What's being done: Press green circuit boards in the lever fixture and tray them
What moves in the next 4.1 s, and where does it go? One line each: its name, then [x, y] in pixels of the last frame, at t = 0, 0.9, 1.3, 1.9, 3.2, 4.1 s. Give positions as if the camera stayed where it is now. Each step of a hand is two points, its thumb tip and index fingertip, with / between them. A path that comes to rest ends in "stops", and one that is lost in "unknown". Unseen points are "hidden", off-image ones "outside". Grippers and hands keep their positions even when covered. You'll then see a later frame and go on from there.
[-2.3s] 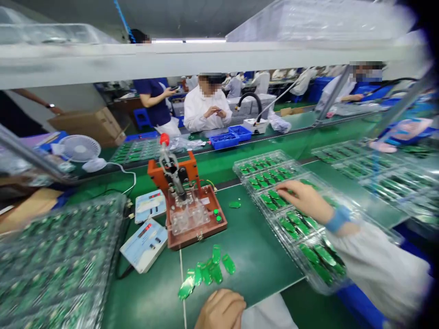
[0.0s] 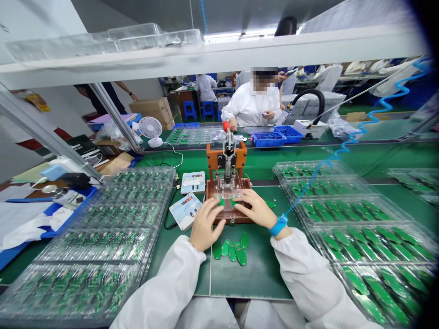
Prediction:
red-handled fixture lever: [226, 126] [228, 156] [228, 170] [229, 170] [229, 172] [228, 174]
left hand: [223, 219]/[224, 208] [230, 236]/[236, 233] [230, 235]/[236, 233] [204, 204]/[205, 196] [190, 216]/[193, 188] [219, 221]/[214, 232]
right hand: [236, 203]/[234, 201] [233, 158]/[218, 138] [234, 190]/[220, 180] [228, 192]/[222, 180] [229, 193]/[222, 182] [227, 187]/[223, 175]

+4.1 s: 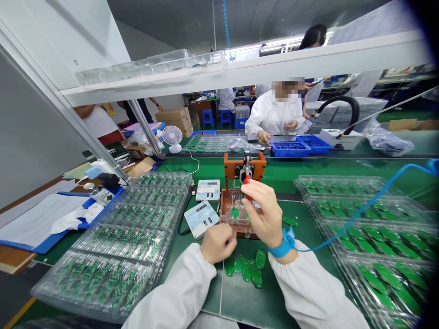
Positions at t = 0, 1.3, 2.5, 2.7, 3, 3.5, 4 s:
red-handled fixture lever: [247, 186] [248, 187] [249, 187] [249, 188] [248, 187] [248, 187] [251, 142]
left hand: [233, 233]/[228, 244] [243, 241]/[237, 248] stops
right hand: [244, 200]/[242, 188] [247, 200]/[242, 188] [248, 201]/[242, 189] [247, 201]/[242, 189] [247, 201]/[242, 189] [247, 200]/[241, 189] [254, 124]/[241, 123]

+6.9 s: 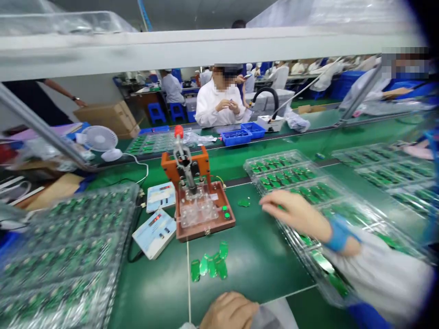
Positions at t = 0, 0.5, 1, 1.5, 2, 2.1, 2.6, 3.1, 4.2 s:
red-handled fixture lever: [178, 133] [178, 133] [178, 133] [178, 133] [178, 133] [178, 133] [168, 144] [180, 186] [189, 190]
green oval circuit board: [195, 271] [194, 271] [187, 259] [190, 218] stops
green oval circuit board: [223, 250] [223, 252] [220, 241] [206, 214] [202, 215] [202, 215] [202, 215] [202, 215] hidden
left hand: [249, 325]/[258, 315] [194, 282]/[196, 272] [188, 265]/[190, 256] [193, 220]/[194, 215] [190, 231]/[191, 224] [197, 245]/[200, 239] [205, 254]/[210, 250] [204, 253]/[209, 250] [170, 232]/[169, 201]
right hand: [266, 206]/[263, 205] [224, 255]/[221, 249] [222, 246]/[217, 233] [208, 216]/[203, 208] [219, 195]/[211, 192] [220, 172]/[213, 166] [156, 125]/[145, 116] [190, 201]/[163, 192] [190, 213]/[175, 214]

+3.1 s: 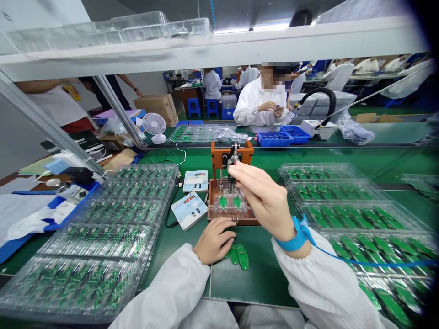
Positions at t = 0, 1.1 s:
left hand: [231, 237]/[236, 237] [200, 212]/[201, 186]
right hand: [241, 183]/[226, 169] [234, 195]/[225, 191]

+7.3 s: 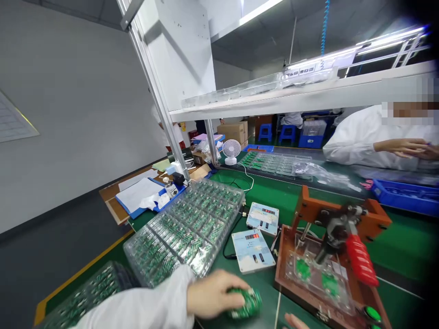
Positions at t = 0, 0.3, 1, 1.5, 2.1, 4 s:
red-handled fixture lever: [360, 259] [360, 259] [360, 259] [360, 259] [358, 264] [354, 171]
green oval circuit board: [330, 284] [330, 284] [330, 284] [330, 284] hidden outside
bunch of green circuit boards: [245, 303] outside outside stops
left hand: [247, 300]/[255, 298] outside outside/[309, 326] outside [290, 328]/outside unknown

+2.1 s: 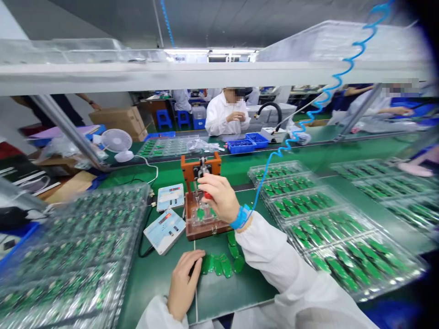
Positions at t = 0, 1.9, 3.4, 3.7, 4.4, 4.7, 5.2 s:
red-handled fixture lever: [207, 193] [200, 139] stops
green oval circuit board: hidden [266, 252] [386, 239] [392, 234] hidden hidden hidden
right hand: [203, 201]/[194, 187] [267, 241]/[265, 242] [378, 231]/[379, 228] [380, 221]/[381, 221] [246, 249]/[240, 250] [244, 250]/[239, 248] [234, 247]/[228, 240]

